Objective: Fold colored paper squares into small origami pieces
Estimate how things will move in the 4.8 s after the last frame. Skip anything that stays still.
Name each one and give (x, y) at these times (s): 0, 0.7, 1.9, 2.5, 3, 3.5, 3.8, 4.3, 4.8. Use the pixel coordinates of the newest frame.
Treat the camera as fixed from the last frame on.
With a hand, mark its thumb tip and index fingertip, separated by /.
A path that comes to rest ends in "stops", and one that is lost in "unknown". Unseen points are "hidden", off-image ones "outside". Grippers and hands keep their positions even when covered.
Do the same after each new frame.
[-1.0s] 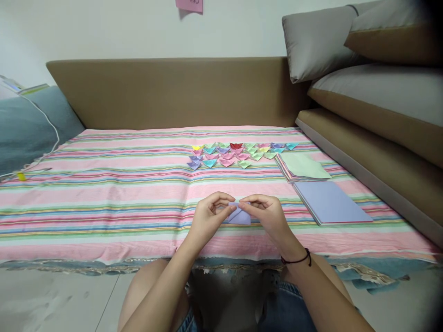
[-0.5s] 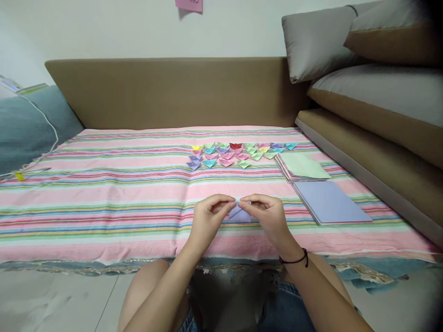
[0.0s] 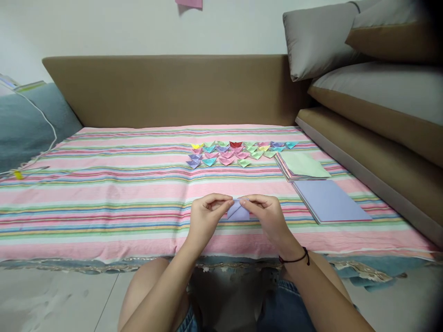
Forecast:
folded lavender origami paper: (238, 211) (239, 208) (244, 212) (238, 192) (236, 192) (234, 190) (236, 191) (241, 194) (237, 200)
left hand: (235, 202)/(233, 200) (233, 200)/(227, 194) (240, 205)/(222, 196) (229, 196)/(211, 193) (228, 195)/(208, 192) (226, 196)/(208, 191) (228, 196)/(209, 192) (234, 199)/(217, 195) (236, 203)/(234, 207)
right hand: (241, 201)/(238, 203) (240, 197)/(238, 205) (241, 197)/(245, 209) (235, 200)/(234, 204) (235, 200)/(234, 207) (237, 198)/(235, 209) (235, 200)/(235, 211) (238, 199)/(239, 200) (238, 204)/(240, 207)

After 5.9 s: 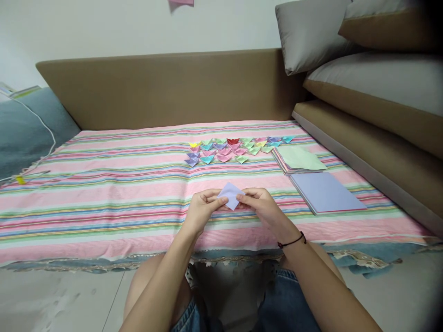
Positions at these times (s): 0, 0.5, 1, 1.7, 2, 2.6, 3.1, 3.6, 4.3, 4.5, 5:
left hand: (232, 200)/(230, 193) (234, 199)/(231, 195) (230, 203)/(224, 186) (231, 199)/(227, 191) (231, 200)/(226, 188) (230, 201)/(229, 197) (232, 200)/(231, 200) (233, 199)/(226, 200) stops
right hand: (236, 197)/(234, 200) (233, 199)/(235, 201) (239, 192)/(237, 199) (234, 199)/(241, 180) (236, 197)/(237, 185) (237, 200)/(236, 198) (237, 198)/(238, 198) (235, 194)/(239, 196) (236, 193)/(241, 195) (237, 193)/(249, 190) (232, 200)/(245, 187)

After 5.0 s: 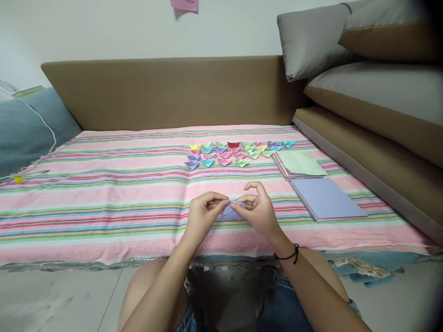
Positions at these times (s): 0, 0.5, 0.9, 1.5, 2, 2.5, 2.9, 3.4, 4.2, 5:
folded lavender origami paper: (232, 208) (236, 207) (237, 207) (237, 207) (237, 208) (238, 201) (235, 198) (234, 191) (232, 199) (230, 200)
left hand: (230, 201)/(228, 202) (231, 200)/(228, 200) (231, 198)/(228, 199) (231, 202)/(223, 195) (231, 203)/(221, 195) (228, 200)/(215, 196) (225, 198)/(211, 195) (224, 195)/(209, 194) (233, 204)/(232, 207) (232, 204)/(231, 205)
right hand: (232, 205)/(246, 191) (236, 198)/(238, 196) (238, 195)/(239, 195) (233, 202)/(236, 194) (239, 199)/(239, 199) (235, 201)/(241, 187) (232, 203)/(244, 189) (236, 201)/(249, 188) (234, 203)/(247, 185) (236, 200)/(246, 184)

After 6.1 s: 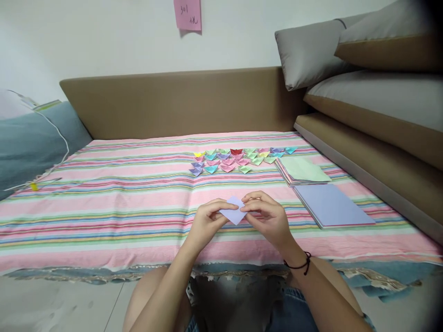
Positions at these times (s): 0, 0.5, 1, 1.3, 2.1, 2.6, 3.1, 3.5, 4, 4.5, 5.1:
left hand: (234, 215)/(239, 209) (233, 214)/(234, 213) (230, 213)/(230, 212) (239, 217)/(239, 211) (235, 211)/(236, 205) (231, 210)/(232, 205) (233, 208)/(234, 208) (233, 208)/(233, 207) (231, 204)/(230, 203) stops
right hand: (245, 214)/(241, 209) (242, 216)/(239, 212) (244, 214)/(241, 211) (243, 213)/(239, 213) (242, 210)/(241, 210) (239, 215)/(239, 213) (240, 209)/(243, 207) (240, 208)/(244, 206) (236, 210)/(236, 208) stops

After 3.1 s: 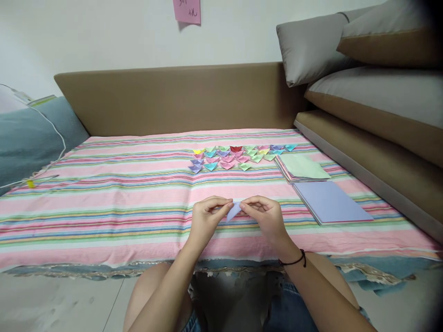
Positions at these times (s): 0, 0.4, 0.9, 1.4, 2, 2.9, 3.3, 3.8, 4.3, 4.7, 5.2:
folded lavender origami paper: (234, 210) (235, 210) (234, 206) (235, 206) (235, 206) (233, 208) (233, 209) (232, 209) (234, 203) (234, 200) (236, 199)
left hand: (233, 205)/(234, 204) (233, 204)/(233, 204) (231, 201)/(230, 200) (232, 201)/(231, 200) (232, 201)/(230, 199) (231, 201)/(231, 201) (231, 202)/(231, 202) (230, 203)/(231, 205) (241, 209)/(228, 192) (238, 206)/(223, 196) (234, 202)/(224, 192)

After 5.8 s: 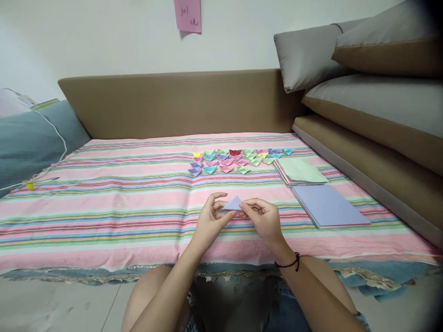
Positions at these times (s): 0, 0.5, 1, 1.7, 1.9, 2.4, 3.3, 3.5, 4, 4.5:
folded lavender origami paper: (234, 205) (233, 205) (234, 203) (232, 204) (231, 203) (232, 204) (239, 209) (240, 209) (240, 213) (232, 202)
left hand: (237, 212)/(227, 196) (233, 210)/(215, 201) (232, 208)/(215, 200) (234, 211)/(233, 199) (233, 207)/(232, 198) (231, 205)/(235, 198) (238, 215)/(244, 203) (239, 216)/(243, 204) (240, 220)/(242, 209) (233, 207)/(229, 206)
right hand: (240, 204)/(241, 206) (236, 211)/(244, 195) (240, 207)/(254, 196) (236, 211)/(233, 201) (236, 211)/(234, 202) (236, 210)/(233, 203) (242, 211)/(239, 207) (244, 213)/(241, 205) (239, 213)/(238, 212) (240, 206)/(239, 201)

